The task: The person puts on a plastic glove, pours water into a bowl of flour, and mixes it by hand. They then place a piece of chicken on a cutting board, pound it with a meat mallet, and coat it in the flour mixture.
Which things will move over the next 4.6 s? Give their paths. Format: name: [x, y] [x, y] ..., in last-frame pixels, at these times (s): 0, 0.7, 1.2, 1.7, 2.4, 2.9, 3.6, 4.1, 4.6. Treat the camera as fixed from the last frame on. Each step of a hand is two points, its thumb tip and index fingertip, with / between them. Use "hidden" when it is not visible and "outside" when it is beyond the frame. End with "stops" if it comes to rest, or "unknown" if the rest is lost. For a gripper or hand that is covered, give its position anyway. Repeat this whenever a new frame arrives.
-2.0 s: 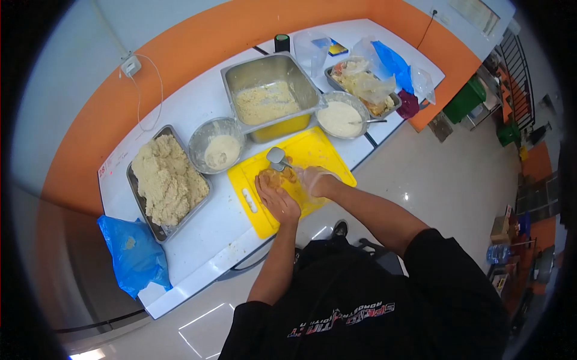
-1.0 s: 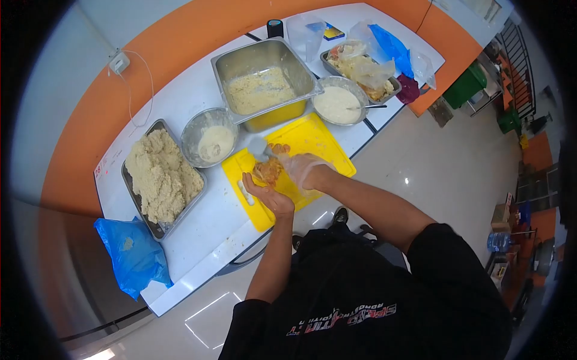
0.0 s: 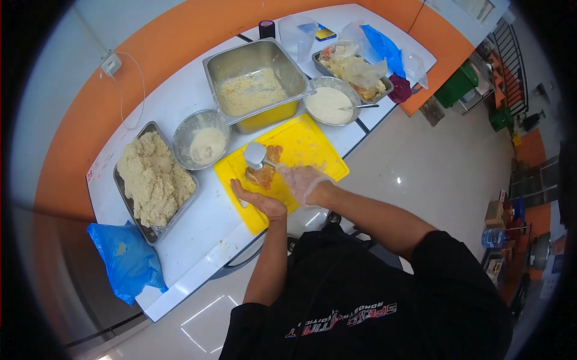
metal meat mallet: [270, 164] [265, 166] [285, 161] [288, 153] [291, 146] [272, 171] [297, 149] [293, 140] [293, 140]
large flattened chicken piece: [264, 169] [264, 169] [264, 169] [264, 169] [264, 169] [264, 169] [265, 168] [261, 169] [245, 176]
small chicken piece: hidden hidden hidden hidden hidden hidden hidden [257, 174] [208, 151]
left hand: [254, 190]/[237, 177] [254, 187]/[235, 179] [255, 191]/[238, 180] [262, 181]/[247, 169] [257, 178]/[242, 169] [253, 189]/[239, 179] [251, 169]/[240, 166] [253, 167]/[254, 175] [240, 187]/[229, 179]
right hand: [282, 178]/[284, 175] [284, 186]/[277, 177] [297, 173]/[293, 166] [303, 163]/[296, 153] [302, 166]/[296, 155] [285, 178]/[278, 160] [309, 155]/[311, 148] [258, 175]/[259, 166] [207, 152]/[210, 148]

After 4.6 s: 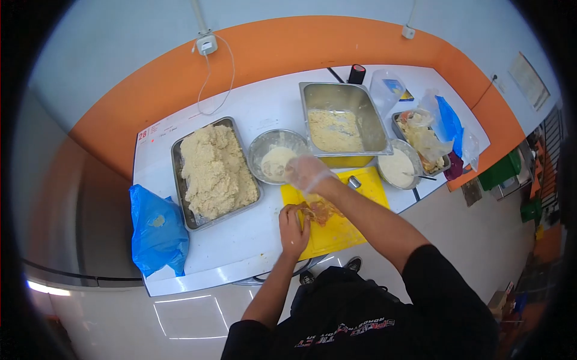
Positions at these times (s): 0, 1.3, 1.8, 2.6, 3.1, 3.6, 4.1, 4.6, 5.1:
small chicken piece: [291, 173] hidden [275, 156] [276, 155] [277, 154] [285, 119] [343, 108] [343, 117] [343, 117]
left hand: [306, 214]/[299, 204] [299, 218]/[287, 208] unknown
right hand: [291, 173]/[293, 170] [273, 164]/[272, 162] [268, 150]/[274, 145] [271, 167]/[273, 162] [270, 155]/[276, 147] [280, 116]/[284, 114] [342, 97]/[347, 96] [357, 75]/[350, 85] [333, 183]/[330, 183]

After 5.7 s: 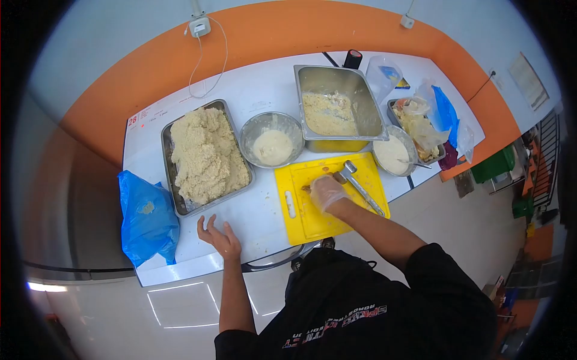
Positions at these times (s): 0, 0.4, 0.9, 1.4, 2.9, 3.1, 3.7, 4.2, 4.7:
large flattened chicken piece: [322, 185] [324, 162] [270, 129] [268, 144] [266, 146] [268, 142] [269, 151] [263, 145] [259, 137]
right hand: [312, 184]/[316, 185] [329, 152]/[333, 157] [270, 120]/[273, 119] [265, 134]/[268, 129] [259, 148]/[266, 141] [262, 139]/[270, 131] [265, 136]/[270, 133] [263, 149]/[268, 142] [254, 134]/[263, 121]

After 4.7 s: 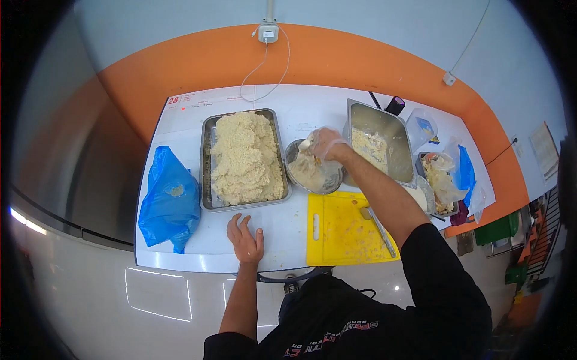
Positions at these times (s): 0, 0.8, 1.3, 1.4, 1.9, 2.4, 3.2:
large flattened chicken piece: [308, 157] [312, 173] [312, 173] [312, 173] [307, 169] [312, 159] [309, 173]
right hand: [306, 153]/[316, 144] [313, 169]/[313, 166] [322, 150]/[324, 144] [314, 156]/[317, 150] [308, 170]/[310, 167] [313, 143]/[317, 141] [319, 165]/[323, 161]

